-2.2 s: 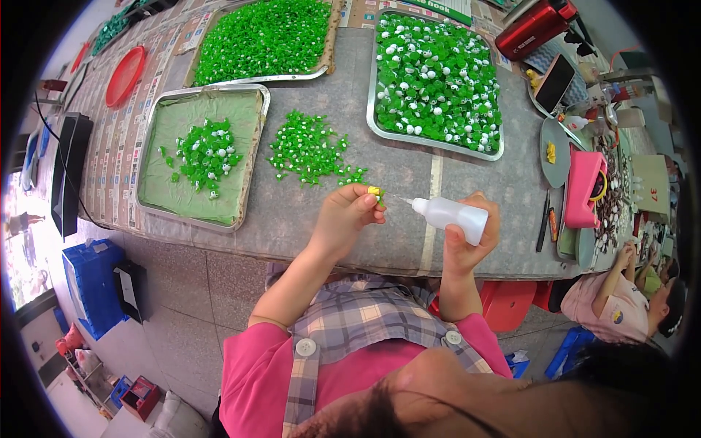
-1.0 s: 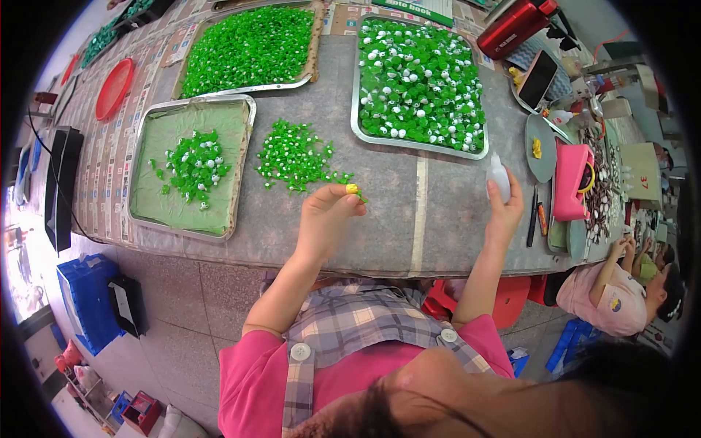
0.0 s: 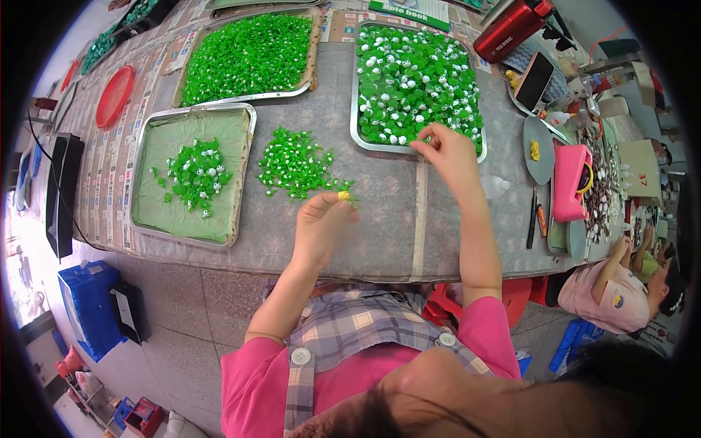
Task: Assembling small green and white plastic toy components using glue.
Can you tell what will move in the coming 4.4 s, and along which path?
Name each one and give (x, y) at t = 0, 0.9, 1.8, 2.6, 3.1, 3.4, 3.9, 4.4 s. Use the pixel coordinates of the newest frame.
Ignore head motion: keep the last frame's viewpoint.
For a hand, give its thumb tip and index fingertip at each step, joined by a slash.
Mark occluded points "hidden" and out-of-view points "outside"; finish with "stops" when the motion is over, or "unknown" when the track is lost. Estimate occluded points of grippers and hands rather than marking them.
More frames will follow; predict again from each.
translucent white glue bottle: (494, 186) (494, 186) (494, 186) (494, 186) (494, 186) (494, 186) (494, 186) (475, 190)
small green toy body: (354, 199) (373, 212) (377, 217) (375, 220) hidden hidden hidden hidden
green and white toy head: (428, 139) (385, 214) (385, 218) (381, 218) hidden hidden hidden hidden
left hand: (344, 202)/(346, 197) (365, 213)/(367, 207) (373, 220)/(373, 214) (376, 228)/(372, 220) (205, 184)/(192, 178) (315, 188)/(312, 179) (350, 203)/(354, 196) (357, 203)/(364, 196)
right hand: (415, 150)/(424, 147) (390, 220)/(389, 204) (391, 223)/(388, 209) (386, 220)/(379, 212) (362, 179)/(361, 175) (362, 177)/(365, 173) (478, 194)/(489, 189) (461, 192)/(473, 175)

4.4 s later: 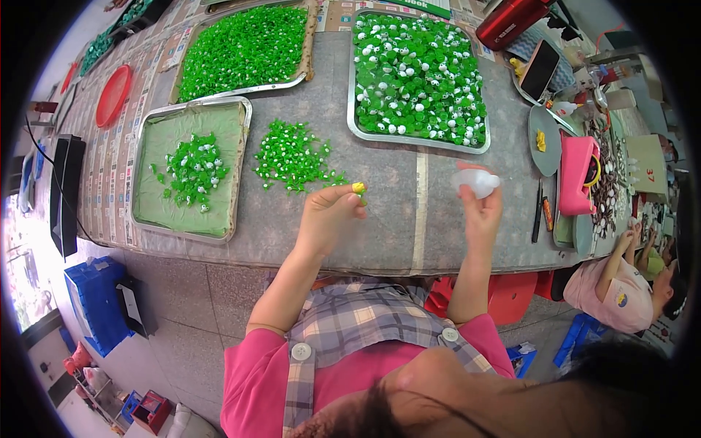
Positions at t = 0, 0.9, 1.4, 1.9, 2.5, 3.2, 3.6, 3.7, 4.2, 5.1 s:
translucent white glue bottle: (476, 182) (434, 219) (437, 216) (443, 219) (449, 217) (498, 177) stops
small green toy body: (363, 200) (365, 204) (365, 203) (364, 202) (366, 199) (353, 188) (347, 189) (352, 191) (376, 201) (381, 207)
green and white toy head: hidden hidden hidden hidden hidden hidden hidden hidden (400, 196) (389, 207)
left hand: (354, 196)/(361, 188) (357, 196)/(359, 198) (357, 195)/(359, 201) (356, 197)/(358, 196) (358, 198)/(358, 192) (345, 190)/(347, 186) (336, 192)/(338, 187) unknown
right hand: (461, 184)/(474, 166) (425, 228)/(444, 205) (433, 232)/(449, 202) (438, 230)/(455, 206) (443, 231)/(456, 205) (522, 174)/(540, 170) (427, 118)/(421, 111) (426, 120)/(424, 115) (402, 206)/(402, 193) (395, 213)/(391, 200)

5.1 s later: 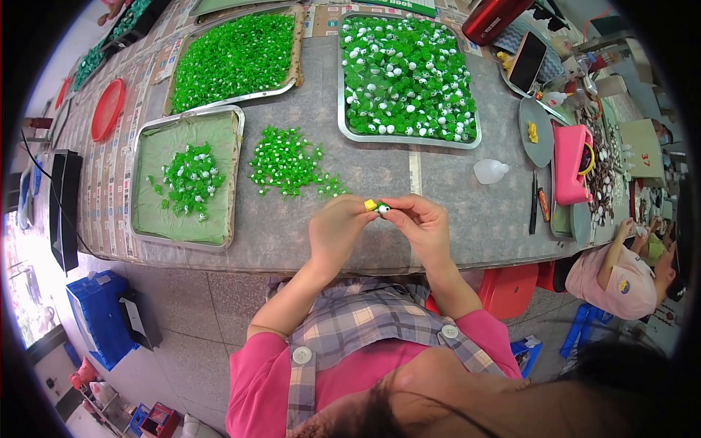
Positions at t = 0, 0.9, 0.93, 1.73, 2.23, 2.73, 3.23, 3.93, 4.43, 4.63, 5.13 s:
translucent white glue bottle: (490, 171) (490, 171) (490, 171) (490, 171) (490, 171) (490, 171) (490, 171) (490, 171) (475, 180) (451, 199) (432, 213)
green and white toy head: (383, 208) (377, 202) (377, 202) (373, 206) (397, 201) (373, 204) hidden hidden hidden hidden hidden
left hand: (375, 215)/(373, 207) (367, 208)/(367, 203) (368, 209)/(367, 204) (366, 211)/(363, 204) (379, 208)/(375, 196) (356, 209)/(351, 200) (230, 186)/(213, 178) (358, 205)/(359, 200) (352, 196)/(354, 189) (352, 195)/(357, 190) (351, 196)/(356, 195)
right hand: (390, 214)/(385, 201) (386, 207)/(381, 196) (386, 208)/(380, 197) (383, 210)/(375, 201) (405, 205)/(399, 192) (386, 204)/(378, 191) (356, 192)/(359, 184) (451, 199)/(457, 192) (463, 186)/(476, 165) (435, 209)/(453, 187) (425, 223)/(443, 202)

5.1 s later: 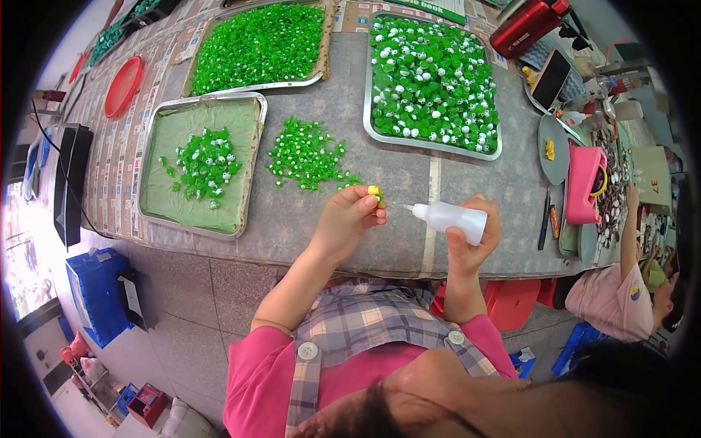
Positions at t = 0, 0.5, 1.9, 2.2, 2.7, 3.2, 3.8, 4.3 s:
translucent white glue bottle: (452, 219) (448, 219) (462, 222) (512, 186) (504, 184) stops
small green toy body: (381, 201) (383, 201) hidden (373, 195) (372, 190) (377, 194) (382, 200) (389, 207)
right hand: (446, 228)/(463, 209) (441, 225)/(459, 208) (462, 225)/(475, 210) (509, 187)/(524, 182) (514, 179)/(533, 173) (416, 131)/(424, 130) (416, 203)/(411, 189) (410, 212)/(410, 195)

